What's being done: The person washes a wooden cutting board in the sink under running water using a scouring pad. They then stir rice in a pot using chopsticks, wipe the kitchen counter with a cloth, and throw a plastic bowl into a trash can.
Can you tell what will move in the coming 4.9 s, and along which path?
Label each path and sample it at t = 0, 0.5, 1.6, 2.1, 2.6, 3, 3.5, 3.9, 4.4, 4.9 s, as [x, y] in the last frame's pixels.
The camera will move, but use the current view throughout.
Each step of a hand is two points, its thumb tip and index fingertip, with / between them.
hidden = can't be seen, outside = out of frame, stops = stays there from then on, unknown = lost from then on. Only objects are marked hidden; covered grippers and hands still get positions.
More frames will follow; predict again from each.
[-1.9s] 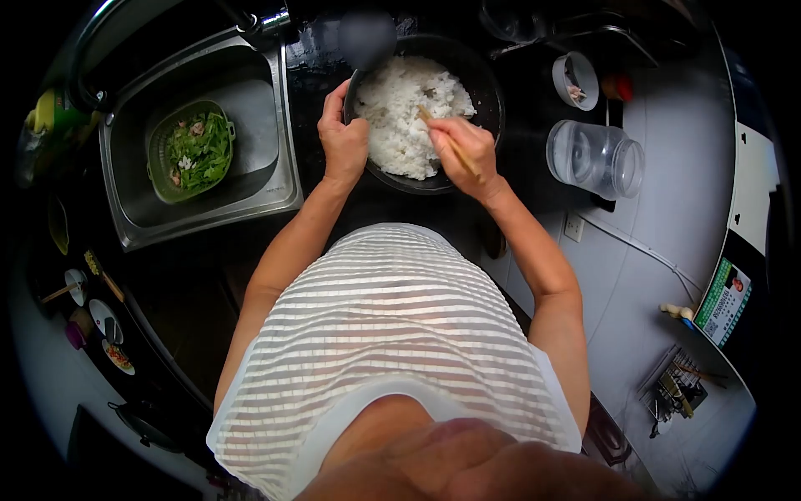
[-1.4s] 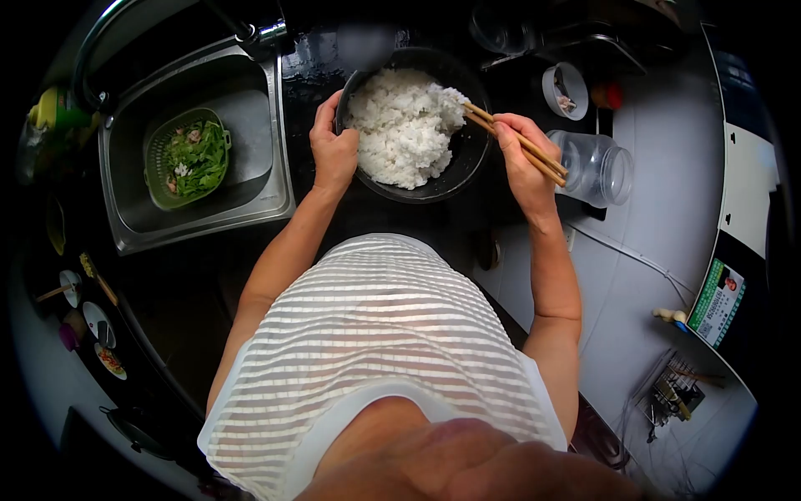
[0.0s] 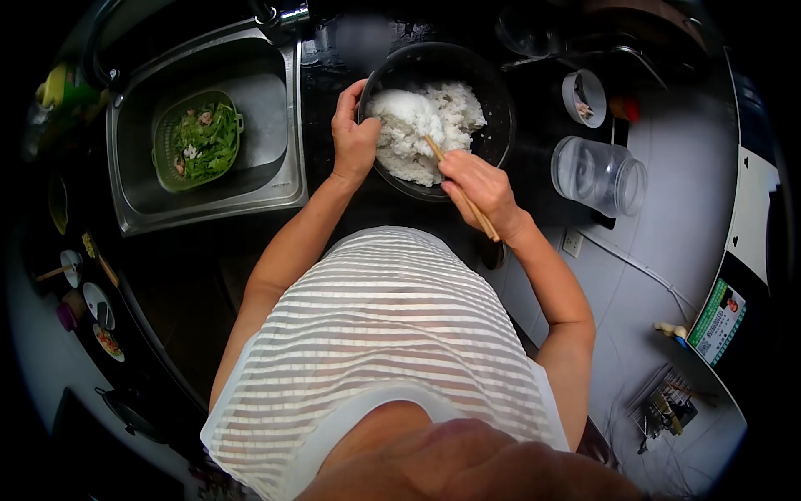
dark pot of white rice: [436, 120] [437, 122] [442, 142] [445, 150] [443, 151] [443, 151] [446, 152] [444, 150] [440, 131] [444, 130]
pair of wooden chopsticks: [461, 187] [517, 171] [463, 133] [546, 162] [506, 122] [489, 124] [505, 190] [508, 156] [488, 111] [518, 129]
left hand: [375, 119]/[374, 83] [380, 106]/[374, 83] [385, 147]/[371, 123] [390, 124]/[384, 118] [384, 148]/[378, 147] [384, 146]/[375, 147] [386, 145]/[377, 146] [386, 145]/[377, 145] [379, 138]/[376, 133] [380, 136]/[375, 133]
right hand: [447, 181]/[448, 166] [510, 175]/[510, 161] [444, 130]/[445, 131] [551, 147]/[538, 144] [504, 104]/[493, 103] [478, 106]/[465, 109] [497, 189]/[495, 180] [498, 135]/[496, 131] [476, 92]/[464, 94] [508, 125]/[505, 119]

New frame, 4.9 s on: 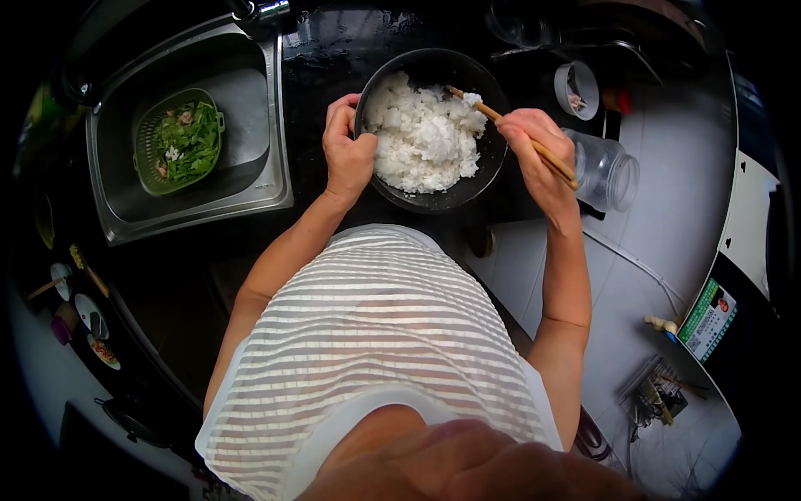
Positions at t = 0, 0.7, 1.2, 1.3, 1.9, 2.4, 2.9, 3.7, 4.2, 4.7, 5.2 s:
dark pot of white rice: [433, 129] [432, 130] [430, 128] [431, 128] [426, 126] [425, 125] [425, 125] [432, 127] [432, 130] [431, 169] [465, 165]
pair of wooden chopsticks: [513, 132] [553, 178] [499, 126] [488, 125] [502, 169] [489, 160] [501, 144] [491, 167] [495, 173] [508, 195] [530, 184]
left hand: [366, 136]/[360, 134] [368, 135]/[361, 132] [367, 132]/[365, 126] [367, 133]/[365, 127] [360, 137]/[353, 134] [360, 136]/[352, 133] [360, 137]/[353, 132] [366, 129]/[363, 121] [364, 137]/[359, 107] [380, 210]/[373, 150] [418, 208]/[398, 147]
right hand: [503, 127]/[499, 120] [545, 159]/[535, 155] [489, 103]/[475, 111] [474, 102]/[461, 109] [479, 162]/[482, 153] [462, 152]/[465, 143] [478, 139]/[474, 133] [482, 152]/[473, 157] [479, 162]/[474, 165] [515, 185]/[502, 184] [546, 169]/[535, 168]

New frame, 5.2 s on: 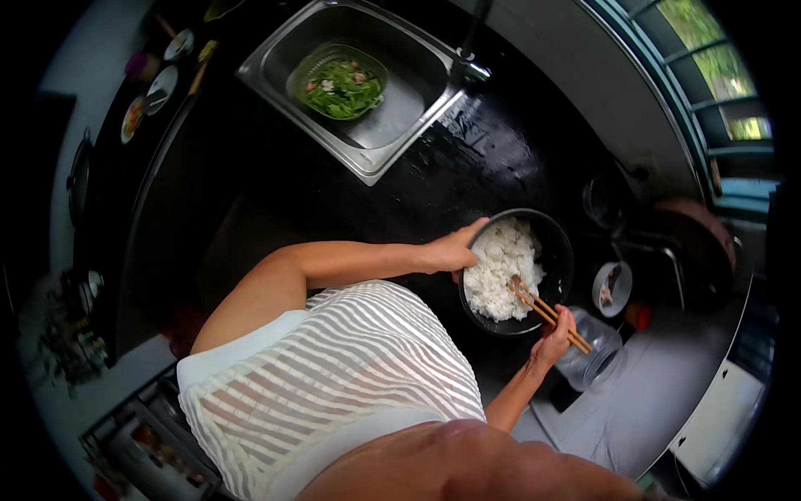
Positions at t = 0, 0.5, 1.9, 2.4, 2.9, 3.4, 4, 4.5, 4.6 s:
dark pot of white rice: [514, 272] [534, 268] stops
pair of wooden chopsticks: [549, 314] [546, 319] [572, 295] stops
whitish wiping cloth: hidden hidden outside [466, 151] [545, 133] [522, 91] [440, 167] [425, 226] [443, 271]
left hand: [472, 264]/[489, 219] [422, 178]/[424, 145] outside [352, 146]/[381, 127] [313, 160]/[320, 153] [335, 137]/[343, 132] [351, 151]/[364, 147] [481, 167]/[484, 161] [513, 201]/[505, 190]
right hand: [568, 310]/[560, 305] [569, 311]/[572, 304] [462, 205]/[474, 198] [496, 140]/[506, 130] [534, 109]/[545, 113] [496, 90]/[498, 78] [449, 163]/[451, 156] [418, 228]/[418, 221] [449, 284]/[450, 273]

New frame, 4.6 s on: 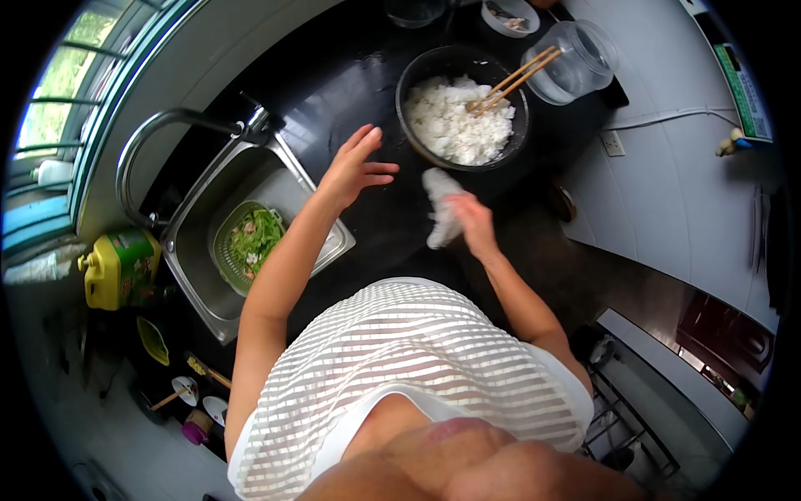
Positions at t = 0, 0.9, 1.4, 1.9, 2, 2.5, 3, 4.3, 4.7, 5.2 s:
dark pot of white rice: [462, 109] [414, 157] [392, 179] [356, 198] [352, 201] [363, 199] [355, 195] [372, 169] [369, 158] [403, 89]
whitish wiping cloth: [442, 208] [453, 128] [458, 84] [369, 86] [342, 138] [411, 93] [382, 43] [338, 39] outside [483, 198]
left hand: [376, 131]/[370, 128] [360, 221]/[356, 187] [352, 250]/[342, 217] [348, 278]/[335, 253] [346, 279]/[334, 253] [350, 271]/[338, 251] [351, 268]/[339, 249] [351, 246]/[340, 223] [342, 239]/[333, 215] [340, 152]/[343, 138]
right hand: [457, 206]/[446, 201] [406, 150]/[382, 154] [467, 55]/[441, 57] [381, 117]/[374, 112] [361, 154]/[351, 148] [420, 121]/[415, 115] [373, 41]/[374, 30] [357, 54]/[349, 40] [445, 11]/[448, 3] [524, 186]/[527, 163]

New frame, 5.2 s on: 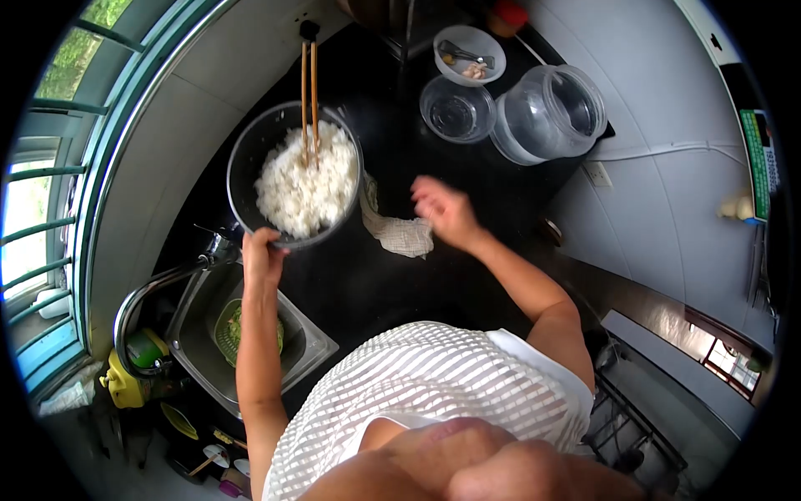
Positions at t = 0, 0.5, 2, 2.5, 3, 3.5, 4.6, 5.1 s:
dark pot of white rice: [295, 173] [321, 110] stops
whitish wiping cloth: [394, 228] [394, 228] [378, 242] [335, 270] [332, 213] [290, 212] [290, 212] hidden
clear plastic bowl: [457, 109] [446, 131] [500, 152] [454, 179] [469, 196] [348, 214] [544, 340] [551, 334]
left hand: [273, 232]/[272, 219] [355, 237]/[336, 209] [389, 277]/[384, 262] [342, 289]/[336, 274] [350, 239]/[341, 217] [324, 284]/[303, 267] [460, 296]/[463, 292] [517, 257]/[514, 258]
right hand: [425, 206]/[421, 186] [463, 180]/[467, 170] [480, 241]/[479, 231] [454, 241]/[455, 232] [479, 258]/[483, 249] [362, 295]/[359, 287] [548, 364]/[549, 363] [554, 345]/[554, 345]

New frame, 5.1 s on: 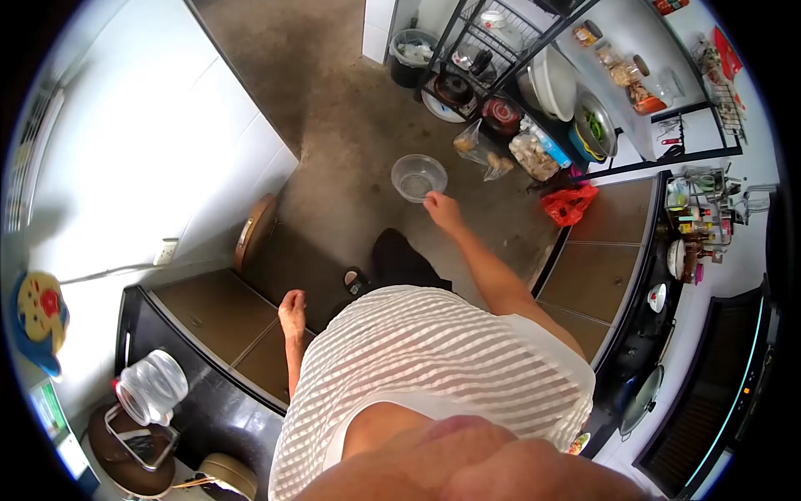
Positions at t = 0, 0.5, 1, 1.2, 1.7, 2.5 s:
clear plastic bowl: [419, 178] [414, 70] [417, 34] [425, 32] [413, 42] hidden
left hand: [301, 292]/[303, 292] [350, 169]/[351, 172] [379, 116]/[379, 117] [377, 112]/[377, 113] [373, 109]/[373, 109] [361, 105]/[360, 106]
right hand: [427, 200]/[428, 196] [424, 83]/[423, 85] [422, 39]/[430, 37] [428, 38]/[436, 34] [408, 54]/[405, 53] [413, 64]/[411, 60]

